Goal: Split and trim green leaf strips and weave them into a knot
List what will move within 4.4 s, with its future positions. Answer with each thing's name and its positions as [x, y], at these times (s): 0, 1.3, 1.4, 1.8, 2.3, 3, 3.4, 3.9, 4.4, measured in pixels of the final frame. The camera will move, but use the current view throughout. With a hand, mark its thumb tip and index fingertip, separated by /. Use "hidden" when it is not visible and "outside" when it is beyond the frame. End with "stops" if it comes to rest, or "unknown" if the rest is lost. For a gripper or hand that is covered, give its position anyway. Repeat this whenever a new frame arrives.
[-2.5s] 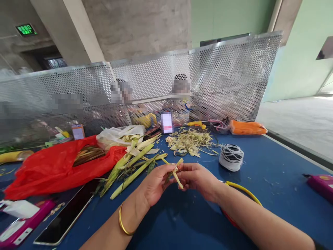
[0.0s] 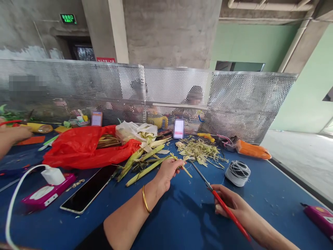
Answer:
small woven leaf knot: [182, 165] [187, 170] [188, 170] [188, 171] [187, 170] [189, 169] [188, 170] stops
red and yellow handled scissors: [217, 196] [211, 194] [211, 194] [210, 196] [209, 194] [213, 184] [213, 173] [213, 182] [211, 182]
left hand: [186, 161]/[186, 166] [191, 167]/[190, 171] [192, 167]/[190, 171] [192, 168]/[190, 171] [191, 167]/[190, 171] [194, 165]/[193, 170] [192, 163]/[192, 168] [191, 165]/[193, 171] [192, 166]/[194, 171]
right hand: [211, 205]/[206, 189] [201, 197]/[200, 199] [201, 197]/[200, 200] [199, 199]/[197, 198] [199, 198]/[197, 193] [203, 182]/[199, 180] [207, 178]/[201, 169] [208, 189]/[202, 184] [204, 189]/[200, 187]

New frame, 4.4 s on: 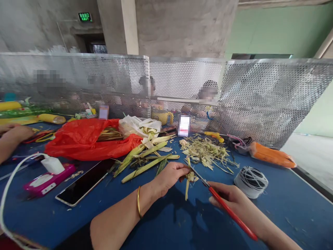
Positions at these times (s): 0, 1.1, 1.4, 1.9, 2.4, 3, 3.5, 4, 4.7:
small woven leaf knot: [189, 176] [181, 157] [177, 158] [180, 160] [179, 159] [180, 159] [185, 163] [193, 165] [202, 166]
red and yellow handled scissors: [215, 193] [220, 190] [214, 192] [215, 188] [215, 188] [214, 189] [201, 202] stops
left hand: [193, 170]/[195, 175] [185, 157]/[182, 157] [180, 152]/[178, 153] [184, 156]/[181, 156] [184, 156]/[181, 156] [178, 155]/[181, 157] [191, 163]/[189, 162] [199, 172]/[195, 168] [190, 162]/[192, 165]
right hand: [206, 200]/[201, 195] [212, 198]/[205, 177] [208, 206]/[204, 183] [207, 195]/[206, 175] [207, 195]/[204, 178] [214, 193]/[212, 179] [206, 190]/[203, 188] [193, 165]/[196, 173] [202, 162]/[205, 171]

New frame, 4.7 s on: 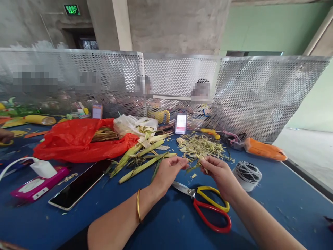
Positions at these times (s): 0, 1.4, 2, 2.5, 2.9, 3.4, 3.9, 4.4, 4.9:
small woven leaf knot: [199, 162] [193, 165] [191, 161] [188, 160] [182, 175] hidden hidden hidden hidden
red and yellow handled scissors: [200, 199] [200, 199] [200, 199] [200, 199] [200, 199] [200, 199] [189, 194] [195, 187] [196, 186]
long green corn husk: [142, 167] [142, 167] [142, 167] [142, 167] [142, 167] [142, 167] [142, 167] [152, 160] [162, 148]
left hand: [188, 160]/[189, 162] [197, 171]/[197, 177] [194, 166]/[195, 168] [191, 163]/[192, 166] [168, 150]/[174, 156] [168, 147]/[169, 149] [151, 149]/[147, 147] [149, 165]/[149, 165] [166, 151]/[166, 152]
right hand: [199, 159]/[202, 168] [193, 165]/[196, 171] [204, 155]/[199, 161] [183, 175]/[187, 183] [185, 189]/[189, 196] [194, 175]/[195, 177] [189, 190]/[190, 189] [194, 182]/[196, 184] [193, 184]/[196, 183]

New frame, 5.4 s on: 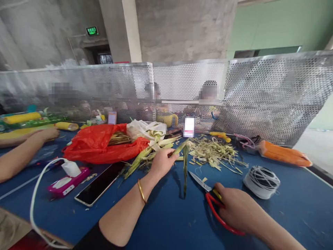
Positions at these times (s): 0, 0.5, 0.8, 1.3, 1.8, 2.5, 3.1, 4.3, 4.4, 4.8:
red and yellow handled scissors: [212, 194] [219, 181] [221, 181] [226, 180] [224, 181] [216, 186] [206, 198] stops
long green corn husk: [174, 152] [181, 156] [187, 158] [192, 164] [191, 161] [177, 154] [177, 171] [186, 162] [187, 163] [189, 165]
left hand: [177, 155]/[178, 156] [181, 158]/[182, 155] [185, 162]/[187, 159] [191, 167]/[193, 166] [188, 165]/[189, 166] [177, 161]/[177, 165] [193, 160]/[193, 168] [199, 168]/[198, 166] [198, 167]/[199, 165] [203, 173]/[199, 170]
right hand: [226, 207]/[216, 195] [231, 168]/[208, 184] [233, 165]/[208, 182] [226, 166]/[211, 178] [220, 168]/[210, 178] [216, 191]/[212, 180] [192, 164]/[199, 175] [195, 173]/[197, 183] [195, 173]/[197, 182] [200, 173]/[204, 184]

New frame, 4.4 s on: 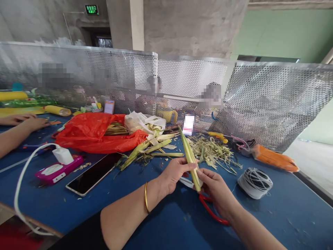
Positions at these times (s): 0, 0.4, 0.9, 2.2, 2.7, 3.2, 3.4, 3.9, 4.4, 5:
long green corn husk: [190, 159] [191, 161] [192, 160] [201, 160] [192, 165] [195, 165] [195, 164] [194, 163] [195, 161] [196, 157]
narrow pale husk strip: hidden hidden hidden [177, 150] [170, 157] stops
left hand: [199, 165]/[199, 163] [202, 170]/[198, 168] [196, 170]/[197, 164] [181, 151]/[178, 150] [195, 167]/[195, 166] [196, 166]/[197, 165] [196, 166]/[196, 164] [194, 167]/[191, 160] [201, 172]/[193, 174] [189, 161]/[184, 162]
right hand: [196, 170]/[196, 179] [199, 170]/[202, 181] [196, 170]/[198, 177] [203, 166]/[207, 175] [199, 167]/[197, 176] [202, 167]/[198, 170] [201, 167]/[198, 172] [197, 171]/[198, 178] [198, 172]/[199, 179] [209, 165]/[211, 172]

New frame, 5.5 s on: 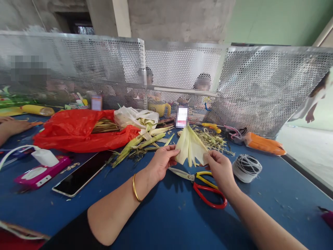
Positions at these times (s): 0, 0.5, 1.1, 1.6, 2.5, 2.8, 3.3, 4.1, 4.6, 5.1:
long green corn husk: [190, 147] [188, 154] [186, 152] [184, 153] [199, 145] [207, 141] [194, 165] [189, 179] [188, 178] [192, 181]
split green husk piece: hidden hidden hidden hidden [173, 147] [158, 131] [153, 144] stops
left hand: [180, 151]/[180, 148] [187, 152]/[188, 157] [185, 161]/[186, 158] [180, 158]/[180, 160] [176, 148]/[176, 152] [151, 140]/[152, 141] [190, 164]/[186, 170] [196, 164]/[193, 164] [194, 162]/[191, 162] [194, 169]/[193, 162]
right hand: [203, 155]/[205, 161] [196, 158]/[199, 165] [200, 155]/[201, 162] [190, 161]/[193, 169] [211, 151]/[210, 156] [217, 146]/[216, 151] [199, 155]/[198, 157] [192, 160]/[192, 159] [194, 158]/[199, 162] [189, 164]/[197, 163]

